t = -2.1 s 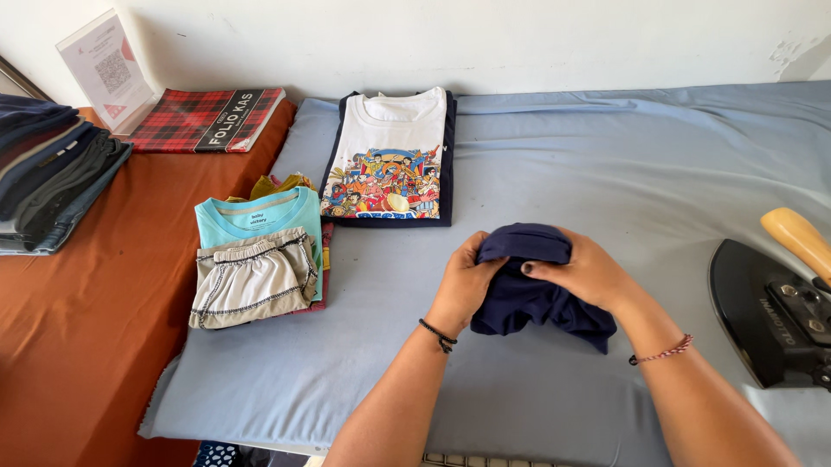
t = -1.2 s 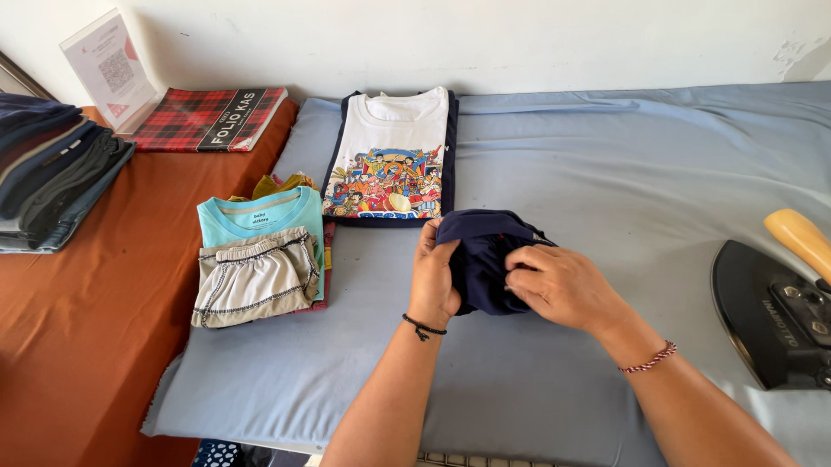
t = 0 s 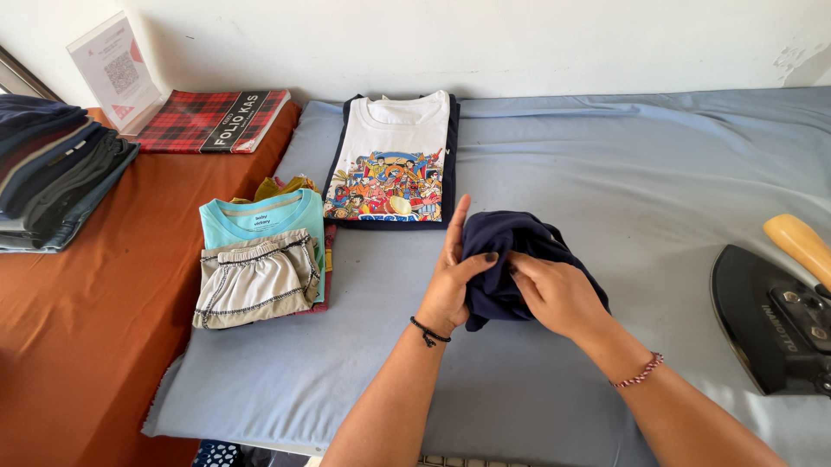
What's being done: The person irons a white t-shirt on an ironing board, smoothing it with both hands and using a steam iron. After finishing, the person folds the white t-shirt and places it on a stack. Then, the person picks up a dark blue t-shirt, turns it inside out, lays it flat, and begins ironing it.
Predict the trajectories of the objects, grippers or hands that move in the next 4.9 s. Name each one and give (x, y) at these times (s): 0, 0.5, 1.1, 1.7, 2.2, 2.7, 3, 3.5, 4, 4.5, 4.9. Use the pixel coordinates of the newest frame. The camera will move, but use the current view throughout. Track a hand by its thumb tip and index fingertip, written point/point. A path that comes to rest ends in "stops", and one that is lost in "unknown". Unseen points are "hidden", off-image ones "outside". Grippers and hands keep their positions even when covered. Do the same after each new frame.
dark blue t-shirt: (509, 257) (528, 266) (518, 265) (521, 266) (521, 259) (501, 259) (516, 250) (507, 270) (499, 265) (522, 281) (512, 286)
left hand: (492, 262)/(470, 197) (507, 272)/(508, 211) (479, 241)/(481, 201) (482, 243)/(485, 201) (449, 229)/(459, 197) (421, 223)/(435, 196) (411, 221)/(425, 200) (379, 217)/(375, 203) (390, 214)/(374, 194) (531, 278)/(473, 220) (495, 271)/(504, 253)
right hand: (519, 274)/(508, 262) (527, 286)/(512, 267) (570, 253)/(571, 266) (562, 255)/(542, 274) (582, 242)/(569, 235) (560, 278)/(533, 241) (607, 221)/(606, 213) (624, 217)/(605, 215) (626, 216)/(625, 208) (574, 224)/(578, 222) (543, 257)/(533, 251)

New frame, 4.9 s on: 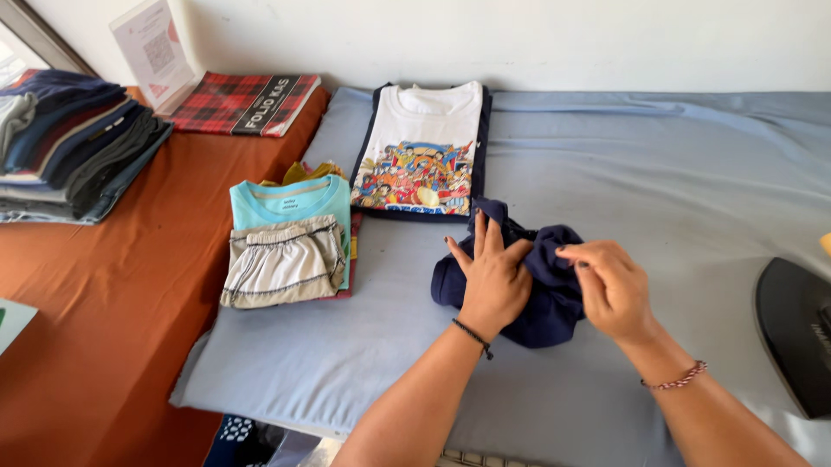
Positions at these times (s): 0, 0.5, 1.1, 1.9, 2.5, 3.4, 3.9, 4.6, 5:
dark blue t-shirt: (539, 285) (532, 282) (534, 271) (539, 279) (538, 274) (537, 269) (525, 274) stops
left hand: (522, 269)/(532, 251) (519, 252)/(521, 246) (517, 249)/(474, 229) (542, 265)/(548, 256) (546, 278)/(549, 240) (525, 270)/(531, 223) (517, 242)/(521, 235) (526, 242)/(531, 239) (519, 239)/(522, 235)
right hand: (575, 258)/(565, 251) (572, 259)/(570, 238) (610, 235)/(618, 226) (608, 240)/(618, 234) (581, 254)/(578, 255) (588, 251)/(611, 256) (565, 260)/(567, 251) (605, 234)/(607, 236) (597, 240)/(602, 226)

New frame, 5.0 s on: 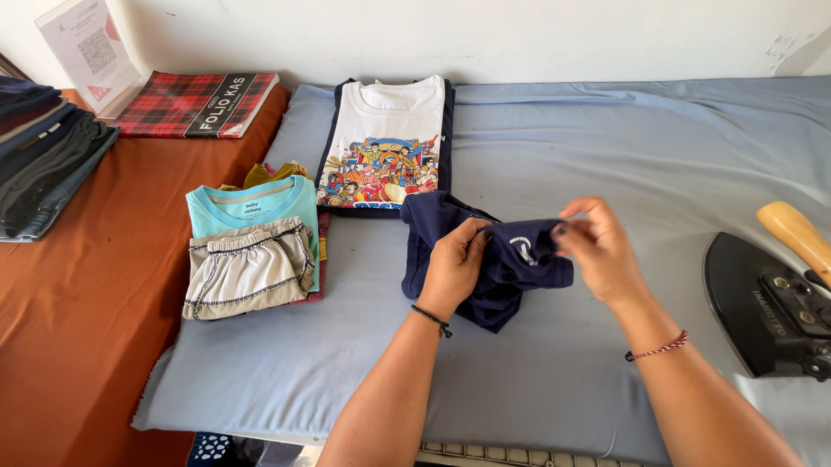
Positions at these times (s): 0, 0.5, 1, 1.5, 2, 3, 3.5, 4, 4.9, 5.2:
dark blue t-shirt: (493, 266) (496, 267) (495, 264) (497, 265) (505, 251) (518, 255) (548, 251) (537, 240) (554, 322) (589, 350)
left hand: (487, 232)/(491, 228) (487, 231)/(490, 227) (486, 232)/(491, 225) (493, 237)/(498, 229) (443, 221)/(450, 201) (443, 244)/(437, 222) (489, 258)/(486, 229) (492, 241)/(497, 239) (519, 256)/(531, 240) (559, 274)/(571, 259)
right hand: (562, 229)/(566, 214) (539, 248)/(536, 231) (575, 229)/(559, 226) (555, 244)/(562, 236) (631, 190)/(649, 197) (588, 222)/(585, 210) (564, 212)/(562, 222) (509, 275)/(529, 262) (612, 343)/(628, 284) (647, 294)/(655, 291)

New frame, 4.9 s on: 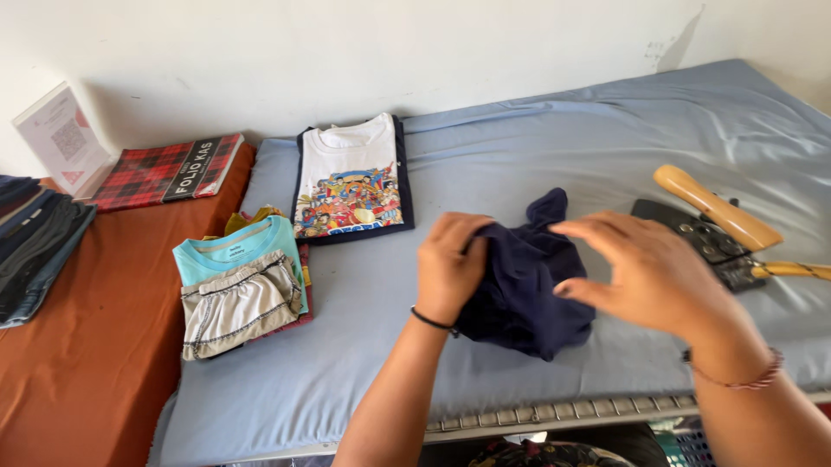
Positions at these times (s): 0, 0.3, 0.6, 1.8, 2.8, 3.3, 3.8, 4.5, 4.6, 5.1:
dark blue t-shirt: (519, 283) (549, 296) (564, 312) (535, 209) (545, 307) (523, 323) (524, 305) (530, 302) (532, 304) (526, 300)
left hand: (482, 235)/(487, 219) (513, 241)/(519, 225) (528, 260)/(534, 244) (347, 209)/(379, 198) (526, 198)/(511, 163) (421, 241)/(400, 250) (433, 215)/(413, 198) (448, 236)/(434, 192) (442, 236)/(435, 201) (440, 226)/(436, 212)
right hand: (565, 288)/(566, 236) (581, 240)/(584, 235) (565, 259)/(561, 238) (727, 135)/(699, 124) (690, 310)/(678, 295) (519, 242)/(506, 231) (453, 235)/(458, 221) (463, 226)/(462, 217) (469, 213)/(469, 206) (478, 198)/(474, 193)

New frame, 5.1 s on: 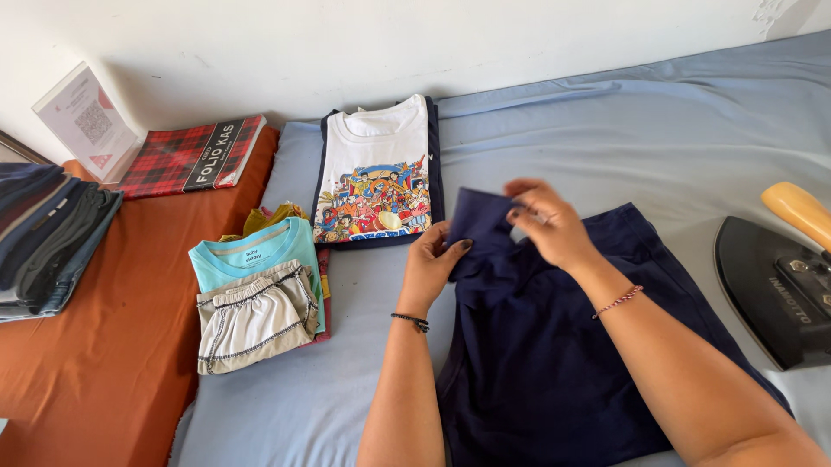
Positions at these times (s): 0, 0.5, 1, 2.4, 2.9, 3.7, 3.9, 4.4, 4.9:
dark blue t-shirt: (565, 337) (559, 333) (561, 329) (549, 324) (570, 320) (549, 335) (571, 324) (556, 357) (565, 361)
left hand: (468, 243)/(464, 225) (440, 227)/(447, 230) (451, 237)/(446, 238) (424, 230)/(422, 234) (442, 223)/(421, 220) (447, 454)/(434, 447) (443, 424)/(428, 418) (381, 457)/(385, 423) (446, 240)/(424, 238)
right hand: (514, 216)/(510, 209) (538, 190)/(529, 183) (537, 181)/(526, 180) (637, 178)/(651, 184) (635, 213)/(656, 179) (694, 394)/(707, 374) (687, 392)/(692, 375) (786, 457)/(778, 449) (634, 239)/(660, 238)

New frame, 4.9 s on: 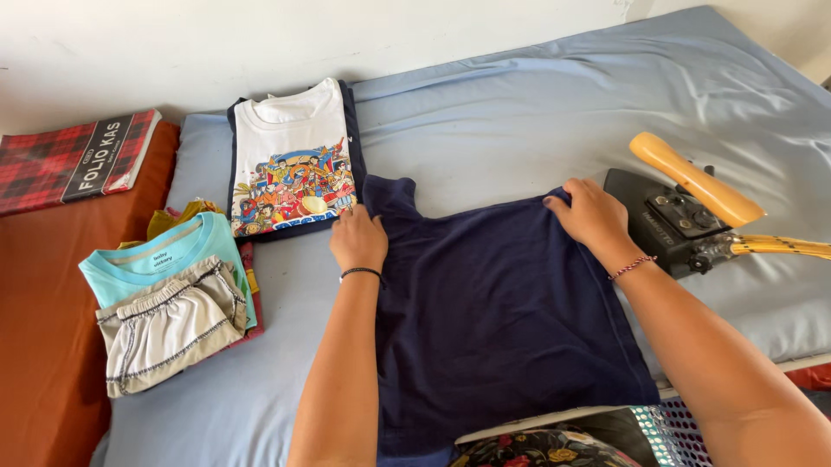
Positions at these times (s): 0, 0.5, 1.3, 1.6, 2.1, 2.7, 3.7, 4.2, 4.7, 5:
dark blue t-shirt: (500, 311) (495, 258) (491, 257) (492, 262) (494, 262) (500, 267) (506, 267) (488, 253) (501, 263) (499, 268)
left hand: (379, 211)/(357, 211) (370, 159)/(365, 163) (434, 387)/(397, 303) (424, 403)/(415, 367) (362, 365)/(372, 339) (426, 207)/(426, 183) (429, 204)/(421, 176) (430, 206)/(425, 175) (401, 349)/(362, 349) (403, 392)/(389, 395)
right hand: (549, 192)/(571, 190) (564, 141)/(578, 139) (640, 312)/(662, 315) (652, 315)/(660, 315) (680, 304)/(668, 291) (684, 347)/(672, 318) (585, 144)/(589, 143) (585, 308)/(583, 257) (659, 353)/(644, 330) (660, 324)/(654, 326)

